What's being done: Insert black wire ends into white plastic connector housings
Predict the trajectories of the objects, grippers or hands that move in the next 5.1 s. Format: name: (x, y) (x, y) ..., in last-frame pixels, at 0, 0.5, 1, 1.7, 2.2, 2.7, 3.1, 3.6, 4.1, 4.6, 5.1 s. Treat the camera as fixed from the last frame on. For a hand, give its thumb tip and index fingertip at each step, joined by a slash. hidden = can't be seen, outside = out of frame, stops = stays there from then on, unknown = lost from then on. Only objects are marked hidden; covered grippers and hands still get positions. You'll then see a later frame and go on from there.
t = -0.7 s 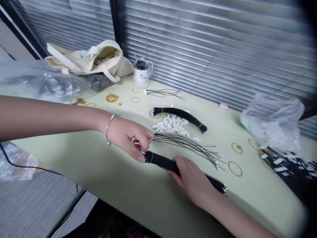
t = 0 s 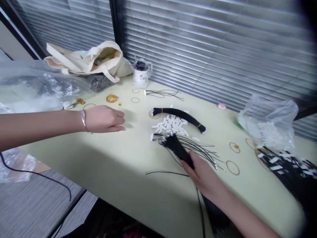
bundle of black wires: (194, 169) (181, 176) (181, 155) (177, 159) stops
bundle of black wires: (179, 113) (179, 113) (179, 113) (175, 112) (176, 106) (198, 133) (190, 150) (191, 167) (204, 172) (253, 168) (305, 195)
yellow rubber band: (114, 125) (98, 111) stops
yellow rubber band: (162, 110) (162, 110) (162, 110) (161, 110) (163, 105) (161, 119) (160, 134) (156, 164) (176, 155) hidden hidden
yellow rubber band: (199, 126) (199, 126) (199, 126) hidden hidden hidden hidden hidden hidden hidden outside
left hand: (124, 129)/(113, 126) (151, 154)/(155, 137) (166, 153)/(174, 152) (167, 136)/(171, 132) (163, 109)/(164, 104) (173, 141)/(166, 142) (164, 154)/(152, 146) (142, 183)/(138, 148) (171, 163)/(156, 137) (180, 114)/(163, 105) unknown
right hand: (181, 161)/(184, 162) (195, 191)/(187, 169) (192, 165)/(184, 152) (177, 114)/(179, 109) (190, 115)/(187, 106) (224, 141)/(207, 128) (220, 165)/(197, 149) (216, 191)/(200, 169) (222, 193)/(223, 169) (247, 175)/(246, 168) (281, 184)/(282, 187)

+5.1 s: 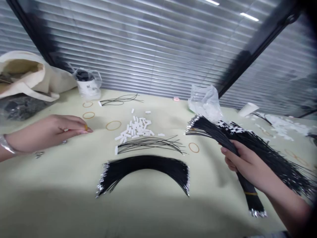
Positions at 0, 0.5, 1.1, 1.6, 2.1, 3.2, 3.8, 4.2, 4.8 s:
bundle of black wires: (232, 151) (154, 157) (162, 164) (156, 160) (154, 152) (148, 150) (148, 140) (147, 138) (137, 136)
yellow rubber band: (251, 194) hidden hidden (193, 185) (191, 183) (191, 173) (191, 158) (186, 154) (195, 146)
right hand: (220, 149)/(222, 150) (154, 163)/(151, 158) (164, 171)/(158, 156) (204, 190)/(193, 179) (211, 183)/(192, 175) (213, 184)/(223, 192) (210, 169)/(228, 183) (203, 184)/(206, 184) (207, 155)/(218, 168)

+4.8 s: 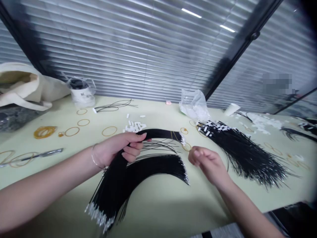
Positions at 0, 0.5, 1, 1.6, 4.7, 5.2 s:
bundle of black wires: (146, 167) (146, 167) (146, 167) (151, 170) (149, 142) (144, 142)
bundle of black wires: (134, 140) (141, 141) (133, 141) (153, 160) (148, 138) (143, 138)
white connector with attached black wires: (154, 145) (154, 145) (154, 145) (154, 145) (210, 100) (155, 169)
yellow rubber band: (186, 145) (191, 139) (195, 135) (188, 137) stops
left hand: (147, 136)/(140, 141) (130, 135)/(142, 136) (148, 145)/(143, 146) (150, 165)/(151, 157) (144, 145)/(141, 131) (138, 172)/(144, 167)
right hand: (196, 152)/(206, 163) (217, 149)/(226, 161) (196, 139)/(196, 136) (167, 163)/(165, 159) (249, 90)/(256, 87) (173, 154)/(174, 158)

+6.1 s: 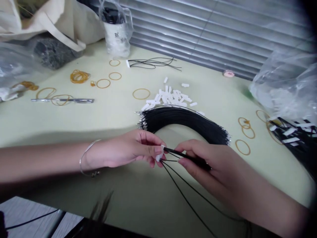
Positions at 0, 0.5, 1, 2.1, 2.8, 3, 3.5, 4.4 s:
white connector with attached black wires: (178, 158) (177, 160) (187, 185) (178, 152) (177, 152) (177, 152) (176, 153) (183, 172)
left hand: (164, 150)/(167, 151) (164, 150)/(167, 152) (164, 180)/(168, 180) (165, 151)/(165, 149) (165, 150)/(164, 150) (166, 150)/(164, 150) (166, 151)/(164, 150) (164, 176)/(166, 173)
right hand: (182, 161)/(177, 162) (180, 164)/(184, 171) (166, 122)/(163, 120) (190, 158)/(187, 160) (184, 164)/(181, 161) (184, 160)/(180, 160) (184, 159)/(182, 163) (163, 115)/(160, 114)

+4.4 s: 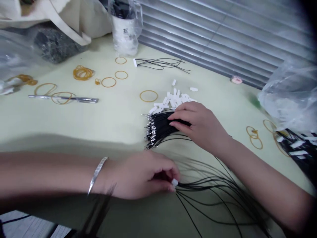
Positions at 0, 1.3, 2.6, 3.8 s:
white connector with attached black wires: (198, 188) (190, 163) (202, 232) (193, 169)
single black wire: hidden hidden (176, 140) (201, 177)
left hand: (177, 191)/(178, 186) (179, 161)/(176, 159) (173, 232)/(176, 229) (180, 167)/(176, 162)
right hand: (174, 121)/(171, 120) (208, 180)/(198, 174) (183, 146)/(179, 144) (208, 181)/(205, 182)

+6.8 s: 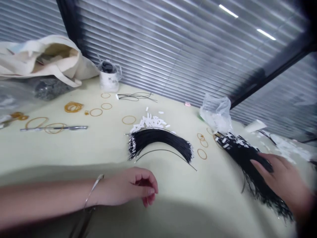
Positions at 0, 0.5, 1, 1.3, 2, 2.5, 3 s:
small white connector housing: hidden (173, 128) (159, 148) (147, 156) (135, 168) (135, 165) (135, 169)
single black wire: (167, 151) (167, 151) (167, 151) (169, 152) (173, 156) (179, 166) (178, 167)
left hand: (157, 190)/(156, 193) (157, 194)/(156, 199) (147, 160)/(147, 142) (146, 157)/(149, 158) (138, 167)/(137, 168) (138, 164)/(139, 165) (140, 167)/(137, 169)
right hand: (241, 155)/(241, 151) (174, 130)/(174, 131) (161, 148)/(158, 151) (150, 152)/(146, 156) (148, 157)/(147, 160) (146, 159)/(145, 162) (144, 165)/(144, 168)

